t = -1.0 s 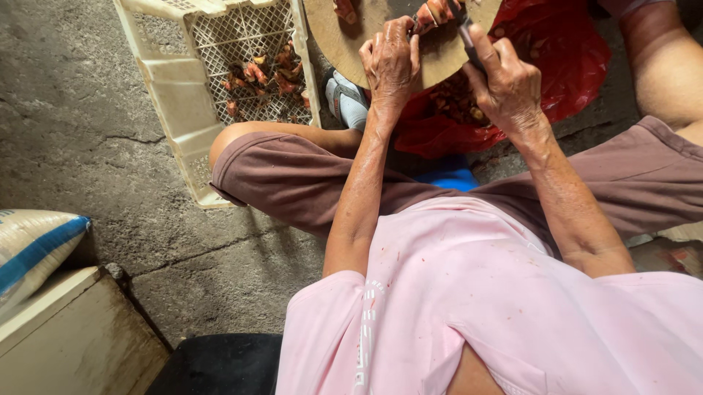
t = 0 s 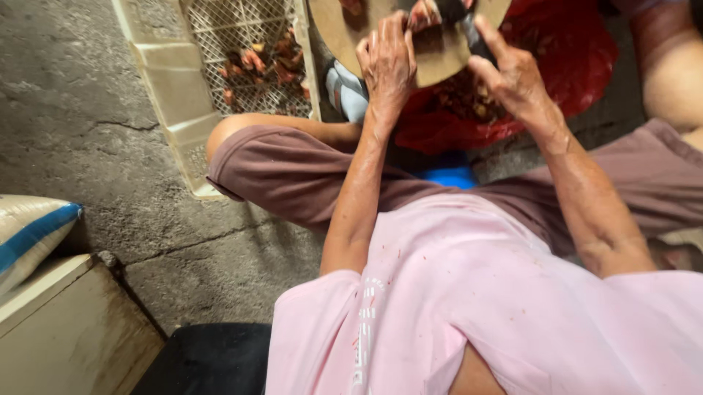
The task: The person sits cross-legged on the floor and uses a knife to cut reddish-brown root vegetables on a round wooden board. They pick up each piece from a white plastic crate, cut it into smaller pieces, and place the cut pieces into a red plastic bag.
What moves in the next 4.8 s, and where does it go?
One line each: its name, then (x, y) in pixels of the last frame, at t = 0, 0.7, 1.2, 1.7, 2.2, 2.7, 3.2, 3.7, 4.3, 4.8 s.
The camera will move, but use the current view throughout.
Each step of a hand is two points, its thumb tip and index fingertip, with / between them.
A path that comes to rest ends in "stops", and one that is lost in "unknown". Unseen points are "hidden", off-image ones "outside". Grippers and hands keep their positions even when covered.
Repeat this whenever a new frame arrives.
black-handled knife: (470, 26) (467, 24) (454, 31) (454, 36) (459, 45) (578, 1) (499, 57) (476, 65) (455, 42) (455, 36)
reddish-brown root vegetable: (424, 14) (428, 9) (429, 14) (426, 14) outside hidden hidden hidden hidden hidden
reddish-brown root vegetable: (351, 7) (351, 7) (351, 7) (351, 7) (351, 7) (351, 7) (392, 2) (409, 28) (416, 17) (416, 12)
left hand: (407, 33)/(401, 14) (415, 22)/(408, 7) (419, 26)/(411, 10) (418, 25)/(410, 12) (412, 17)/outside (398, 32)/(391, 15) (377, 6)/outside (391, 42)/(380, 18) (403, 27)/(391, 7) (403, 23)/(391, 0)
right hand: (472, 62)/(482, 16) (470, 60)/(479, 19) (459, 66)/(466, 25) (455, 75)/(463, 34) (473, 82)/(477, 42) (571, 45)/(585, 14) (502, 99)/(518, 59) (479, 102)/(492, 61) (462, 79)/(466, 38) (461, 72)/(467, 31)

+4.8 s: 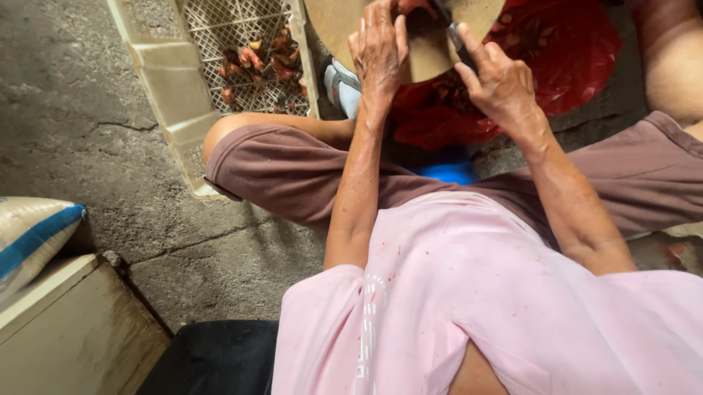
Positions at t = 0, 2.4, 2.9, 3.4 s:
black-handled knife: (453, 29) (550, 57) (474, 36) (462, 18)
reddish-brown root vegetable: (412, 5) (394, 24) (409, 12) hidden
left hand: (400, 17)/outside (490, 56)/(499, 25) (399, 10)/outside unknown
right hand: (460, 66)/(464, 23) (537, 88)/(567, 50) (478, 76)/(493, 31) (466, 46)/(470, 3)

